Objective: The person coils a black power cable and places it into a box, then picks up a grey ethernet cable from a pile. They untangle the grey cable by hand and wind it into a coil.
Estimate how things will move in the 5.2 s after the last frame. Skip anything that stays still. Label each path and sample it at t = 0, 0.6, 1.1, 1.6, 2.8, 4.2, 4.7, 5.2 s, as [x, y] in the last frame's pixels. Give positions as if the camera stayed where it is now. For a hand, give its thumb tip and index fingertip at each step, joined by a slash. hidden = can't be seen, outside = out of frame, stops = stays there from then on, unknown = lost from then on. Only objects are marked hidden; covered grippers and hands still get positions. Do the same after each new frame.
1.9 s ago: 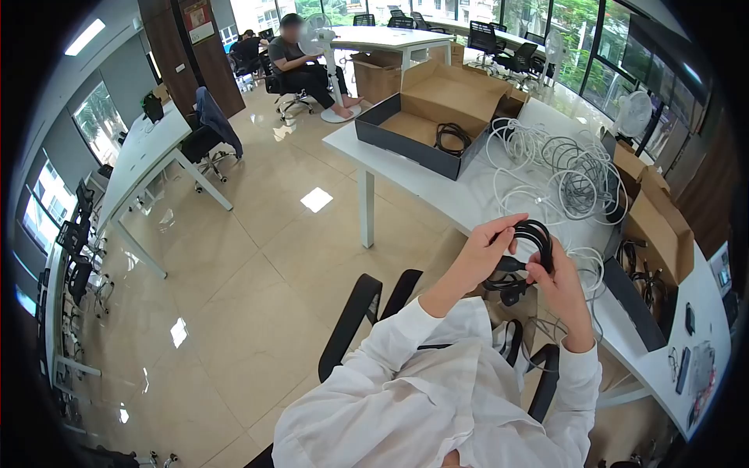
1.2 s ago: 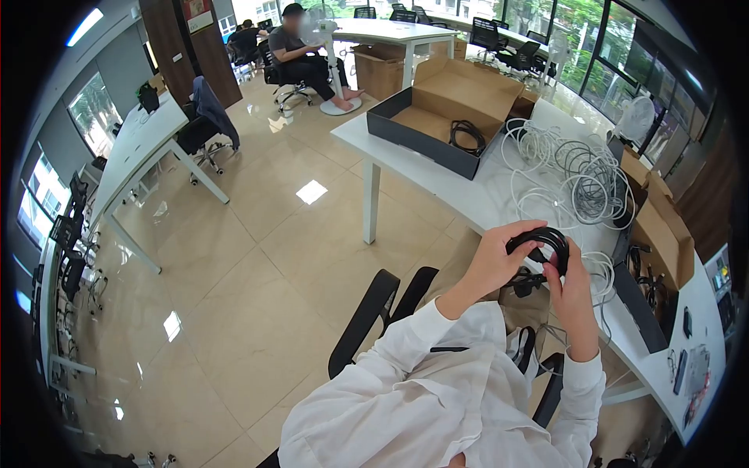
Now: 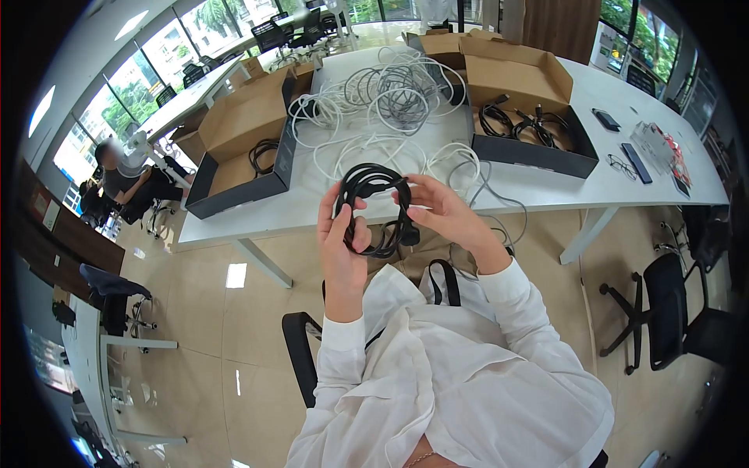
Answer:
black power cable: [374, 209] [404, 196] [365, 191] [307, 176] [237, 184] [239, 165] stops
grey ethernet cable: [496, 211] [496, 211] [496, 211] [496, 211] [496, 211] [459, 202] [439, 130] [408, 119]
small white cable coil: [454, 167] [454, 167] [454, 167] [454, 167] [454, 167] [382, 128] [358, 150] [352, 158]
left hand: [345, 207]/[341, 183] [375, 211]/[363, 186] [351, 218]/[350, 221] [279, 201]/[281, 196] [228, 162]/[216, 163] [353, 105]/[362, 123] [354, 144]/[350, 141] [361, 167]/[358, 132]
right hand: [409, 208]/[401, 180] [426, 202]/[427, 182] [382, 234]/[367, 228] [343, 214]/[328, 215] [343, 215]/[335, 211] [466, 183]/[471, 163] [429, 87]/[424, 83] [402, 37]/[393, 39]

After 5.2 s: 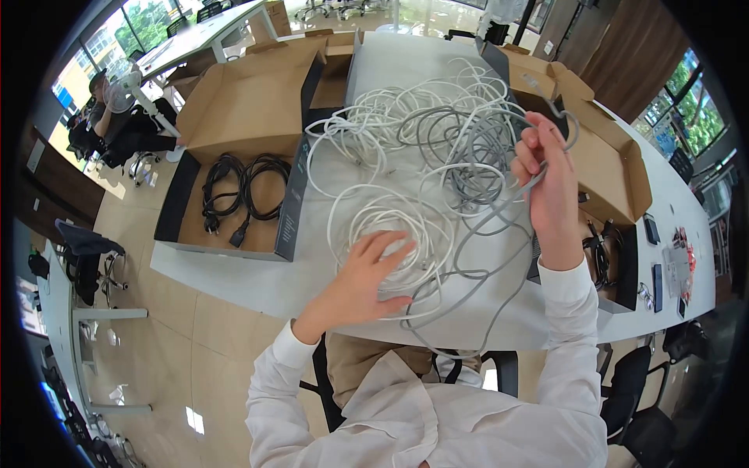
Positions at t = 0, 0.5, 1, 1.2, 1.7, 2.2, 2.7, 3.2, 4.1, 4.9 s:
grey ethernet cable: [491, 246] [486, 244] [381, 388] [418, 455] [468, 426] [491, 409] [518, 427] [503, 428] [501, 435] [442, 461]
left hand: [408, 302]/[417, 246] [452, 418]/[471, 388] [418, 438]/[393, 394] outside [422, 444]/[427, 430] [449, 446]/[477, 431] outside [300, 413]/[317, 419] outside [444, 448]/[408, 451]
right hand: [548, 124]/[530, 115] [512, 169]/[521, 131] [419, 434]/[383, 416] outside [550, 415]/[539, 414] [592, 386]/[587, 380] [611, 383]/[607, 385] [617, 418]/[617, 418] [621, 458]/[625, 455] [563, 358]/[579, 344]

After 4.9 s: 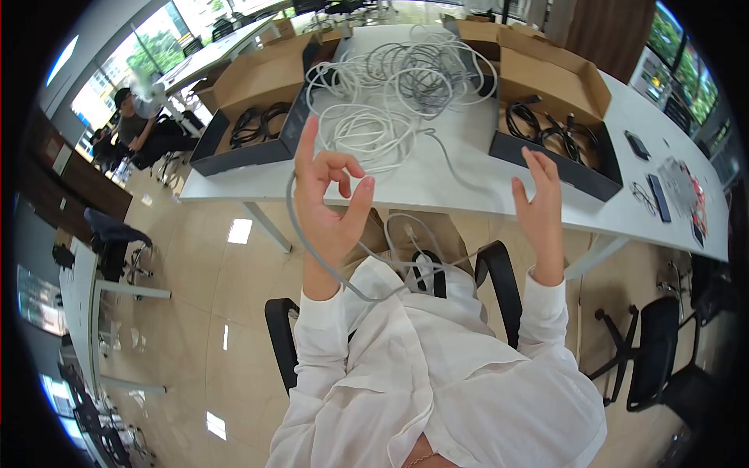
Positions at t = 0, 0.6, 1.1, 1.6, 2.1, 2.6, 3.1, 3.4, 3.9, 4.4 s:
grey ethernet cable: [392, 257] [354, 227] [390, 221] [418, 179] [444, 196] [460, 198] [437, 190] [408, 224] [400, 176] [406, 167]
left hand: [369, 180]/[317, 122] [235, 192]/[215, 173] [273, 232]/[291, 197] [396, 236]/[409, 239] [457, 235]/[450, 218] [426, 267]/[446, 270] [347, 245]/[354, 230] [298, 227]/[286, 181] [332, 177]/[347, 189] [293, 177]/[284, 165]
right hand: [521, 175]/[526, 151] [429, 200]/[426, 203] [508, 170]/[499, 146] [549, 153]/[546, 135] [561, 169]/[558, 153] [593, 174]/[594, 164] [623, 190]/[625, 182] [541, 160]/[542, 146] [454, 195]/[460, 187] [510, 177]/[511, 185]

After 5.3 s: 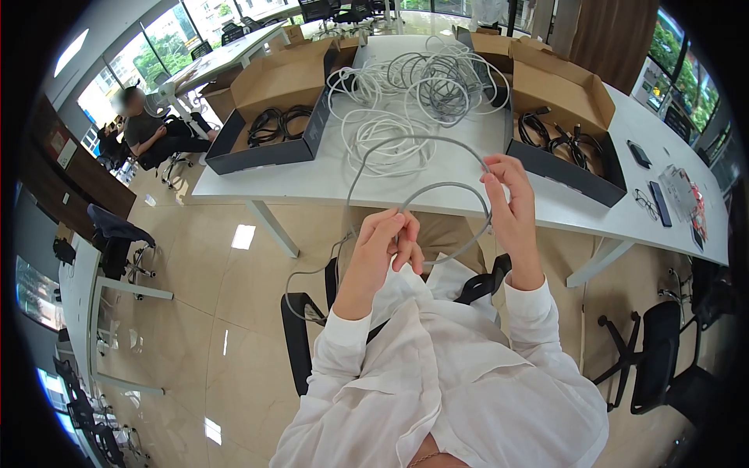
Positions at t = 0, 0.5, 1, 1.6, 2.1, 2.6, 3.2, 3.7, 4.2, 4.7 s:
grey ethernet cable: [419, 187] [430, 203] [446, 202] [428, 207] [345, 174] [271, 210] [359, 215] [404, 216] [428, 213] [436, 231]
left hand: [395, 213]/[414, 235] [409, 197]/[401, 177] [416, 193]/[432, 205] [399, 187]/[419, 199] [325, 167]/[342, 167] [233, 230]/[238, 226] [319, 222]/[332, 227] [388, 203]/[388, 205] [404, 199]/[404, 173] [419, 203]/[421, 231]
right hand: [492, 172]/[486, 168] [471, 197]/[455, 199] [468, 172]/[459, 164] [462, 167]/[449, 160] [412, 210]/[403, 197] [347, 194]/[325, 200] [403, 124]/[372, 162] [410, 193]/[415, 215] [439, 191]/[455, 216] [440, 211]/[450, 213]

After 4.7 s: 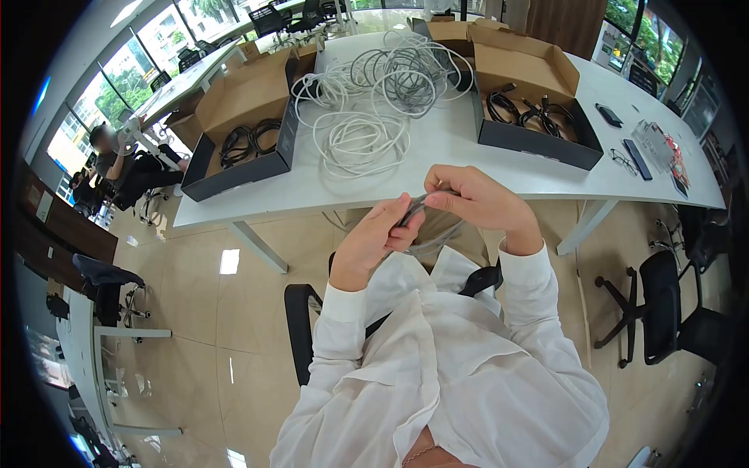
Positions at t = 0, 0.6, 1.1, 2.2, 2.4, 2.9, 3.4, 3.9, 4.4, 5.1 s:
grey ethernet cable: [427, 220] [314, 185] [362, 229] [376, 220] [390, 235] [419, 241] [374, 211] [323, 224] [372, 223] [364, 218]
left hand: [406, 195]/[413, 223] [253, 213]/[272, 230] [300, 232]/[322, 252] [341, 214]/[351, 227] [356, 232]/[370, 228] [390, 227]/[408, 233] [313, 211]/[335, 232] [265, 239]/[284, 255] [326, 217]/[344, 235] [329, 210]/[334, 216]
right hand: [428, 200]/[438, 200] [369, 242]/[345, 245] [409, 151]/[362, 187] [396, 199]/[415, 223] [422, 207]/[449, 225] [418, 201]/[435, 223] [405, 167]/[401, 160] [395, 167]/[357, 175] [380, 205]/[381, 220] [376, 202]/[386, 226]

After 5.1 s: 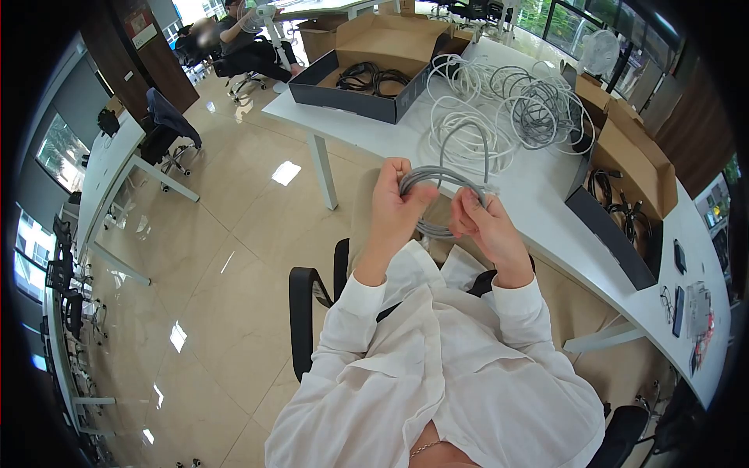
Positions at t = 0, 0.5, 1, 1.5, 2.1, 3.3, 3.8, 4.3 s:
grey ethernet cable: [445, 197] [456, 219] [470, 216] [443, 183] [390, 170] [454, 206] [445, 205] [450, 209]
left hand: [420, 170]/[420, 179] [435, 201]/[441, 192] [458, 199]/[463, 184] [391, 157]/[412, 181] [335, 163]/[355, 176] [424, 174]/[435, 198] unknown
right hand: [464, 189]/[459, 214] [465, 209]/[472, 225] [485, 198]/[501, 218] [476, 176]/[484, 166] [489, 185]/[472, 170] [471, 187]/[475, 162] [462, 182]/[465, 153] [457, 186]/[462, 160]

